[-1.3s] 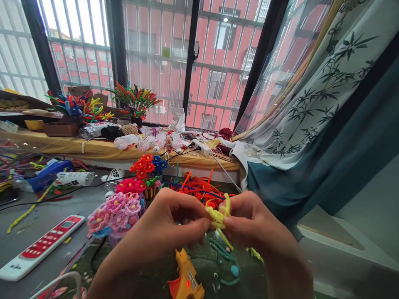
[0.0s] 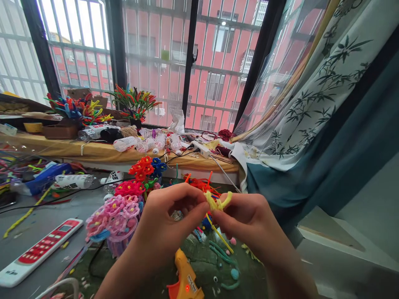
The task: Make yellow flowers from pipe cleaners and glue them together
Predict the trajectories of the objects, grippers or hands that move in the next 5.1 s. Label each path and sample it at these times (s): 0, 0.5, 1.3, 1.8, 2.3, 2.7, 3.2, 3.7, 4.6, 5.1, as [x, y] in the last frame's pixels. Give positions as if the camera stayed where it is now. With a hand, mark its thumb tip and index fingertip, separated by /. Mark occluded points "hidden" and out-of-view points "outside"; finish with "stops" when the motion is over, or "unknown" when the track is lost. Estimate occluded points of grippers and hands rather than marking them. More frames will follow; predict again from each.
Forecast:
yellow pipe cleaner flower piece: [218, 203] [218, 205] [214, 202] [206, 204] [206, 204] [206, 198] [200, 198] [204, 195] [211, 189] [210, 194]
left hand: [210, 207]/[208, 215] [208, 205]/[215, 197] [203, 200]/[207, 208] [199, 196]/[204, 192] [204, 197]/[205, 204] [209, 202]/[210, 201] [207, 201]/[208, 199] [206, 203]/[206, 206] [200, 214]/[211, 195] [202, 211]/[213, 207]
right hand: [207, 215]/[218, 229] [216, 205]/[209, 206] [211, 211]/[210, 223] [205, 210]/[207, 223] [205, 208]/[206, 222] [210, 196]/[209, 209] [209, 200]/[208, 214] [204, 205]/[210, 218] [215, 195]/[212, 207] [217, 197]/[209, 211]

